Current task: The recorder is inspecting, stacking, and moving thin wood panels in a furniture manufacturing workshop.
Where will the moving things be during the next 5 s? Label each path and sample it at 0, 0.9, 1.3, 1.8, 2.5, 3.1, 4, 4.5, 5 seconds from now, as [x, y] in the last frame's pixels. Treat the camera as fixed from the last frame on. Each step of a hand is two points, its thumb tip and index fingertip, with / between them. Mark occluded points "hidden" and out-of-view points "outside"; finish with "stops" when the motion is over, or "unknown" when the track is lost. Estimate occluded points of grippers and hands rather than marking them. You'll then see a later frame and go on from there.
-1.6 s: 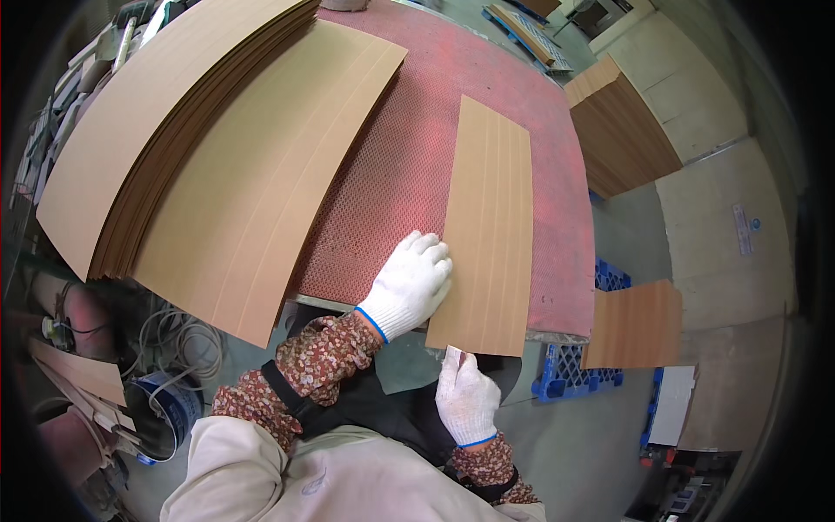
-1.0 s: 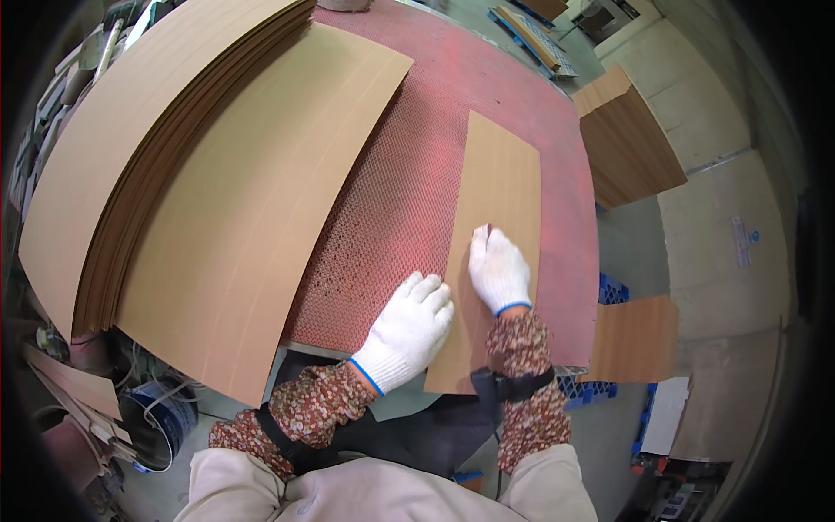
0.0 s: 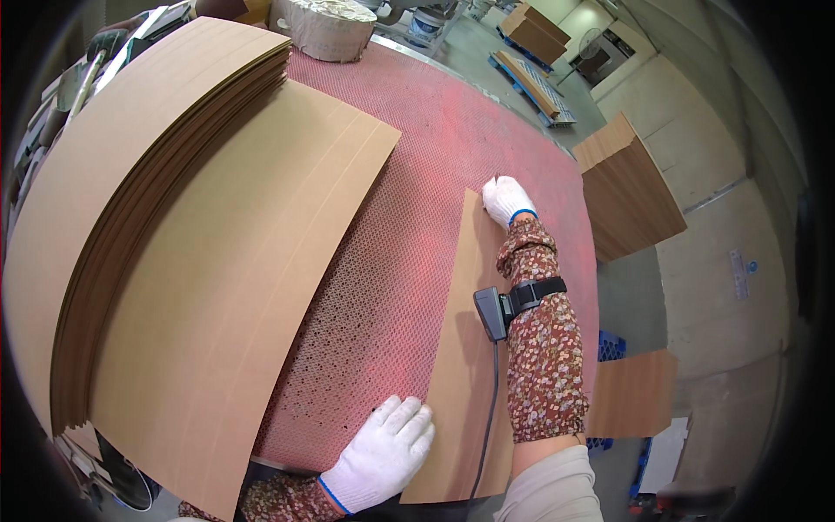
small folded sandpaper piece: [496, 179] [504, 220] [499, 352] hidden hidden hidden hidden hidden hidden
left hand: [419, 455]/[428, 425] [474, 229]/[479, 217] [493, 255]/[496, 247] [447, 238]/[453, 231] [426, 225]/[433, 218] [414, 212]/[416, 205] [412, 200]/[413, 193] [419, 216]/[422, 208] [413, 213]/[417, 206]
right hand: [483, 192]/[489, 193] [495, 219]/[503, 239] [483, 360]/[494, 370] [428, 361]/[430, 372] [390, 356]/[389, 363] [372, 336]/[370, 348] [369, 329]/[365, 336] [372, 338]/[367, 346] [366, 342]/[366, 344]

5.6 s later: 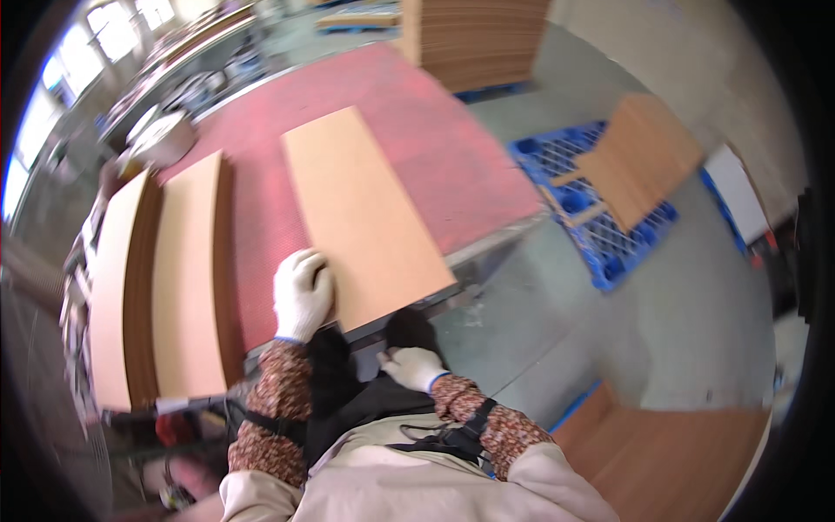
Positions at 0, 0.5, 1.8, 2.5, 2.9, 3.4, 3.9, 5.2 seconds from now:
small folded sandpaper piece: hidden [383, 367] hidden hidden hidden [524, 272] [529, 213] [485, 208]
left hand: [322, 269]/[322, 259] [328, 276]/[322, 263] [310, 269]/[303, 254] [299, 282]/[291, 266] [324, 312]/[335, 298] [305, 346]/[307, 335] [252, 293]/[218, 287] [351, 186]/[335, 142]
right hand: [381, 356]/[390, 360] [378, 369]/[393, 374] [381, 347]/[388, 351] [413, 345]/[418, 353] [489, 329]/[492, 345] [522, 278]/[534, 284] [526, 204]/[533, 231] [484, 207]/[486, 216]

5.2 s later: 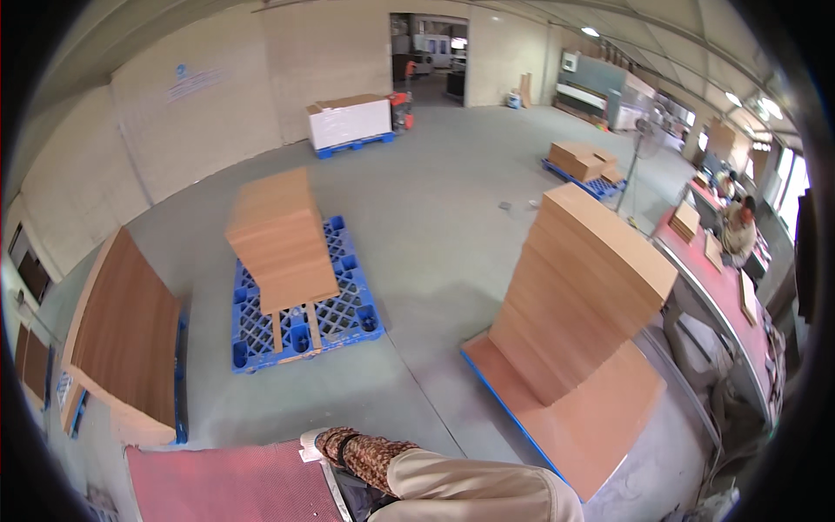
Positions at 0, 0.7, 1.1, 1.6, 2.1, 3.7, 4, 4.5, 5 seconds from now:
small folded sandpaper piece: [309, 454] [307, 452] [308, 458] [309, 461] hidden outside outside outside outside
right hand: [308, 456]/[316, 454] [303, 452]/[311, 451] [305, 461]/[314, 458] [307, 462]/[316, 460] [332, 475]/[328, 469] outside outside outside outside

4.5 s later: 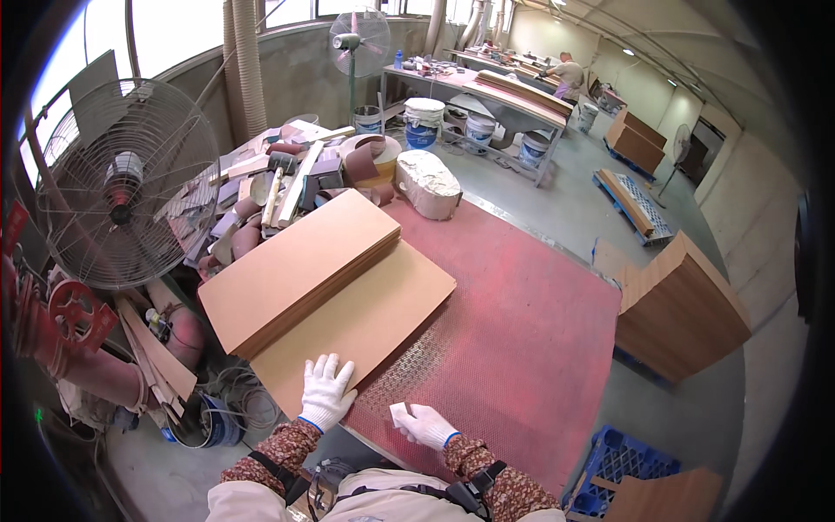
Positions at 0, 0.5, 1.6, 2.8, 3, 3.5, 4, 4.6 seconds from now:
thin wood panel: [359, 320] [388, 298] hidden hidden hidden hidden hidden hidden
small folded sandpaper piece: [399, 414] [427, 400] hidden hidden hidden hidden hidden hidden
left hand: [356, 397]/[348, 366] [351, 374]/[346, 356] [446, 386]/[448, 383] [588, 516]/[585, 511] outside unknown
right hand: [395, 414]/[395, 426] [429, 398]/[435, 398] outside unknown

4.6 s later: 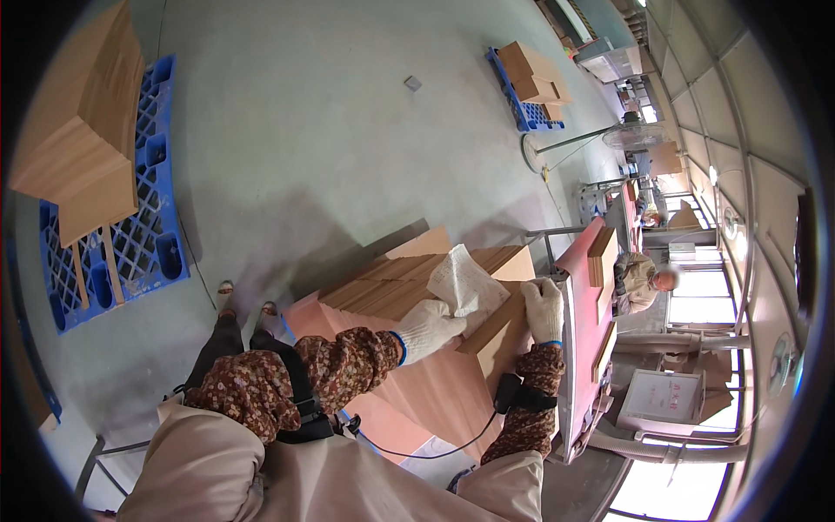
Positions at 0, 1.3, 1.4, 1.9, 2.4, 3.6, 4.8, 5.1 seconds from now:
crumpled white paper sheet: [466, 287] [472, 285] [475, 287] [483, 286] [489, 274] [93, 220] [98, 177] [91, 118]
small bundle of wood panels: [508, 350] [493, 366] [492, 368] [506, 388] [508, 386] hidden hidden hidden
left hand: [462, 323]/[456, 333] [462, 315]/[453, 316] [463, 316]/[454, 317] [464, 313]/[460, 310] [465, 304]/[455, 310] [91, 241]/[95, 248] [104, 213]/[110, 224] [96, 151]/[101, 161]
right hand: [526, 285]/[529, 286] [514, 294]/[516, 296] [513, 296]/[515, 296] [445, 427]/[425, 418] [480, 392]/[444, 372] unknown

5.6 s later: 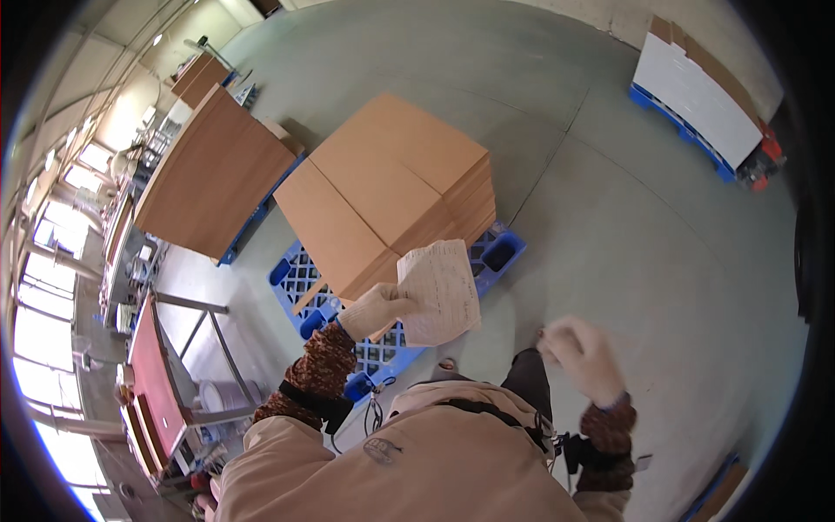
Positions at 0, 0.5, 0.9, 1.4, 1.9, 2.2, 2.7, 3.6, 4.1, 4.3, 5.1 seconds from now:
crumpled white paper sheet: [440, 292] [497, 267] [525, 214] [495, 169] [414, 132] [393, 138] [391, 141] [393, 122] [440, 151] [444, 152] [444, 158]
bundle of long wood panels: [424, 141] [424, 141] [424, 141] [424, 141] [403, 152] [404, 165] [403, 166] [392, 151] [397, 143] stops
left hand: [416, 307]/[420, 312] [468, 285]/[467, 295] [458, 202]/[467, 218] [443, 215]/[472, 228] [456, 230]/[471, 235] [468, 231]/[478, 233] [464, 229]/[476, 230] [461, 238]/[472, 240] stops
right hand: [549, 338]/[550, 339] [525, 259]/[512, 264] [538, 205]/[540, 209] [501, 156]/[502, 156] [405, 120]/[403, 126] [382, 126]/[381, 130] [380, 130]/[382, 131] [401, 113]/[400, 119] [450, 146]/[447, 152] [455, 150]/[450, 154] [453, 165]/[448, 170]

